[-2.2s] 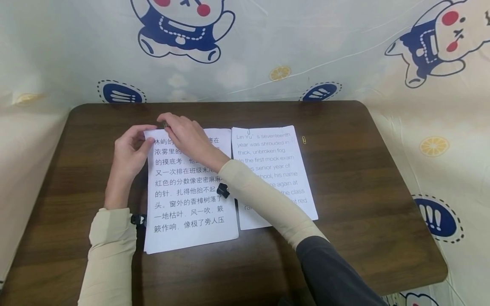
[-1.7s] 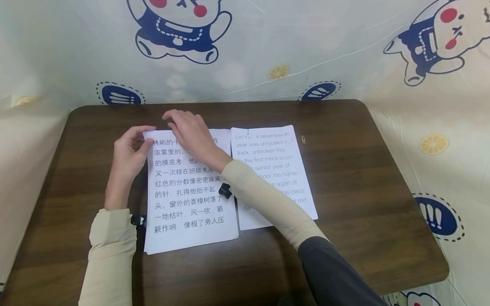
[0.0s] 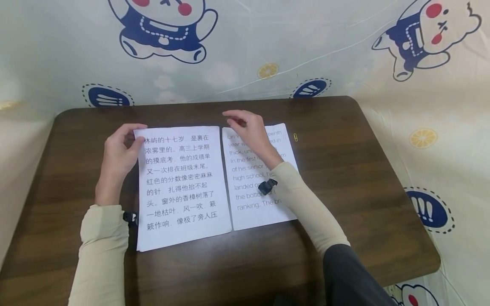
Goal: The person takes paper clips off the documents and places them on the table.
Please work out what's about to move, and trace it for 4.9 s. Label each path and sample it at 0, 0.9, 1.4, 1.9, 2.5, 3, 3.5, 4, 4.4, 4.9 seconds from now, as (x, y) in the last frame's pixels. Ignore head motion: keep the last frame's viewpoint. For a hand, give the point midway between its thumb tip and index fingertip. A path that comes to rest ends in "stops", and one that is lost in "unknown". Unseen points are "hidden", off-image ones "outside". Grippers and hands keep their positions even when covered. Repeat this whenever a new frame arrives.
green paper clip: (227, 117) (253, 116) (266, 118) (282, 120) (298, 124) (306, 127) (303, 133) stops
right hand: (219, 117) (246, 116) (259, 117) (275, 118) (290, 121) (300, 125) (298, 132) (297, 133) (298, 132) (301, 130)

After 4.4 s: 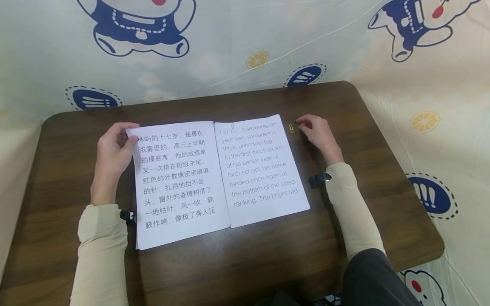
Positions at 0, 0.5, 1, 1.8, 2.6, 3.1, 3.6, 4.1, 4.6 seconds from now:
left hand: (127, 129) (128, 130) (130, 130) (133, 133) (146, 127) (173, 121) (193, 119) (204, 119) (209, 123)
right hand: (293, 123) (296, 121) (298, 121) (299, 122) (298, 120) (297, 117) (293, 111) (281, 109) (275, 110)

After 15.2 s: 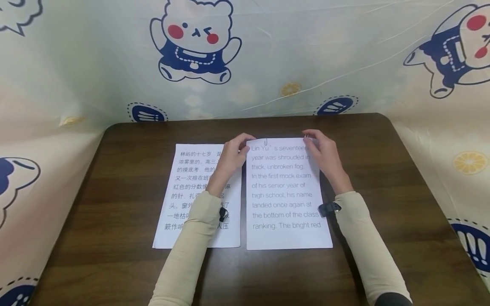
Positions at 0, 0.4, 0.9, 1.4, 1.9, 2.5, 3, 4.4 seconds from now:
white paper clip: hidden (308, 137) (308, 137) (311, 133) (316, 132) (331, 132) (338, 138) (333, 155)
right hand: (298, 136) (298, 136) (300, 135) (305, 130) (309, 127) (323, 127) (332, 133) (327, 152)

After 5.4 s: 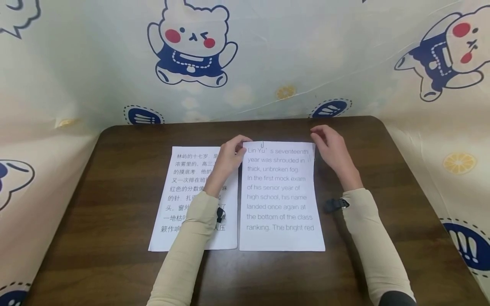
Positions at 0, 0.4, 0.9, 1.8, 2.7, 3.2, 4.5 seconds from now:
dark green paper clip: (262, 145) (262, 145) (262, 145) (260, 141) (259, 139) (260, 134) (295, 128)
right hand: (306, 133) (269, 135) (252, 139) (251, 142) (250, 139) (253, 133) (290, 128)

